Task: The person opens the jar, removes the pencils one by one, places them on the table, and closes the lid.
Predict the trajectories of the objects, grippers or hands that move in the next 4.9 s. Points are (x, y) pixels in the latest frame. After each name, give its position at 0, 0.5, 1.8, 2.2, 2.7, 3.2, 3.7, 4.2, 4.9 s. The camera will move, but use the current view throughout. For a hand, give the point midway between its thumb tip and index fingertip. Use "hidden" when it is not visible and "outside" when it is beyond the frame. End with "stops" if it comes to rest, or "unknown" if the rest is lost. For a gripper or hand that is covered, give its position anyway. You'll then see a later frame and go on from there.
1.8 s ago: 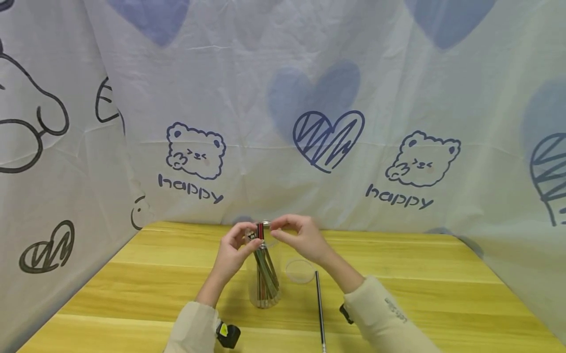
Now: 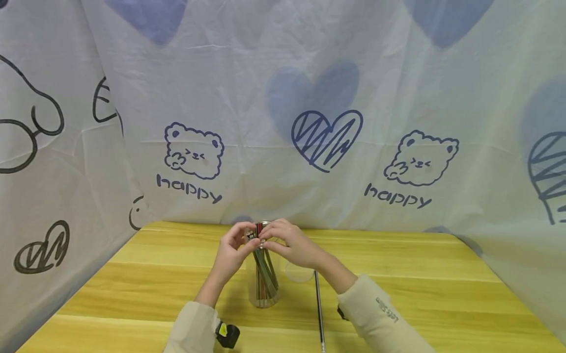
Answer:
dark blue striped pencil: hidden hidden (270, 265) (271, 260) (273, 241) (277, 228) (286, 215) (300, 203) (312, 206)
right hand: (260, 239) (261, 239) (266, 232) (268, 226) (272, 214) (279, 204) (294, 192) (314, 179) (325, 178)

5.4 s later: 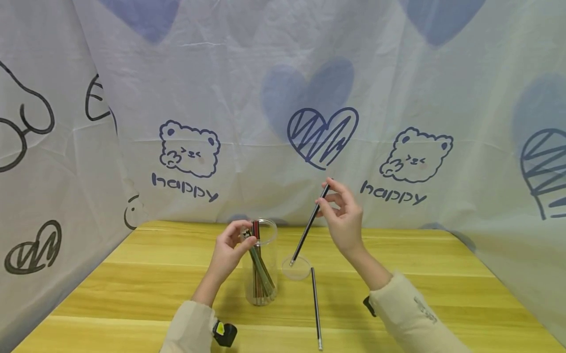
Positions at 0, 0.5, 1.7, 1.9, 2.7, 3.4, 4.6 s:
dark blue striped pencil: (310, 224) (312, 239) (318, 260) (318, 266) (321, 283) (322, 300) (319, 307)
right hand: (318, 189) (318, 201) (319, 219) (317, 223) (315, 241) (315, 258) (312, 270)

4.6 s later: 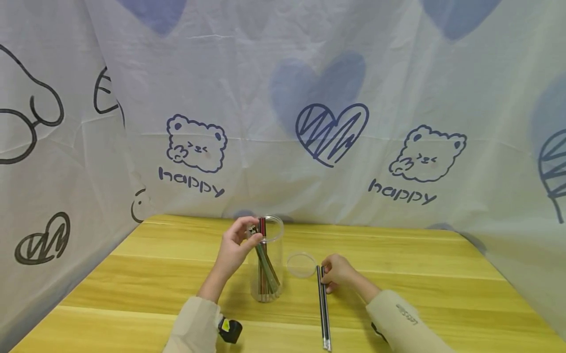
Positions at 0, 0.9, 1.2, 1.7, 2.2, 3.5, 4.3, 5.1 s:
right hand: (318, 269) (314, 244) (310, 239) (301, 230) (289, 218) (259, 228) (256, 227) (259, 231)

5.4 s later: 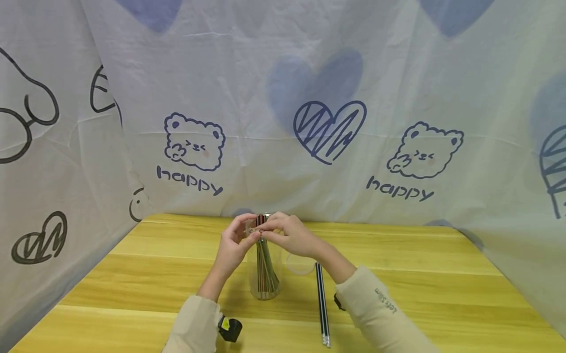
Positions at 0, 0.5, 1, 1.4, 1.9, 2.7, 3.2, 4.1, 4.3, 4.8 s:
teal pencil: hidden (268, 261) (270, 258) (270, 246) (282, 211) (319, 191) (330, 210) (339, 237) (341, 241) (346, 250)
right hand: (258, 230) (260, 224) (264, 222) (268, 211) (287, 187) (336, 161) (339, 178) (344, 201) (345, 204) (350, 212)

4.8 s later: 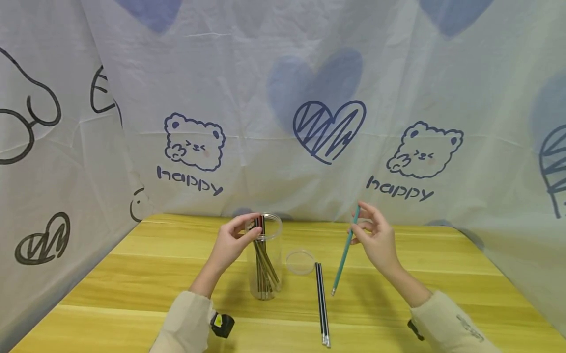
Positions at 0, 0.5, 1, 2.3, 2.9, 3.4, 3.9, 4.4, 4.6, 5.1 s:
teal pencil: (346, 250) (349, 256) (348, 266) (334, 286) (333, 293) (329, 298) (328, 302) stops
right hand: (349, 212) (350, 219) (350, 226) (330, 247) (327, 254) (323, 259) (320, 265) (319, 268) (317, 266) (316, 251)

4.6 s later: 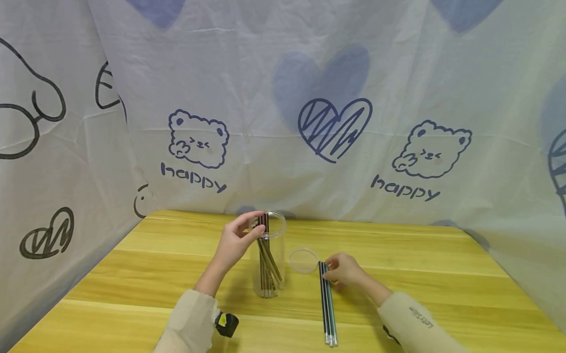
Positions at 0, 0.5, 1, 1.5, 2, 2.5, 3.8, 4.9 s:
dark green pencil: hidden hidden hidden hidden hidden hidden (273, 259) (276, 239)
right hand: (321, 265) (320, 251) (313, 231) (297, 217) (272, 213) (260, 219) (260, 225) (273, 206)

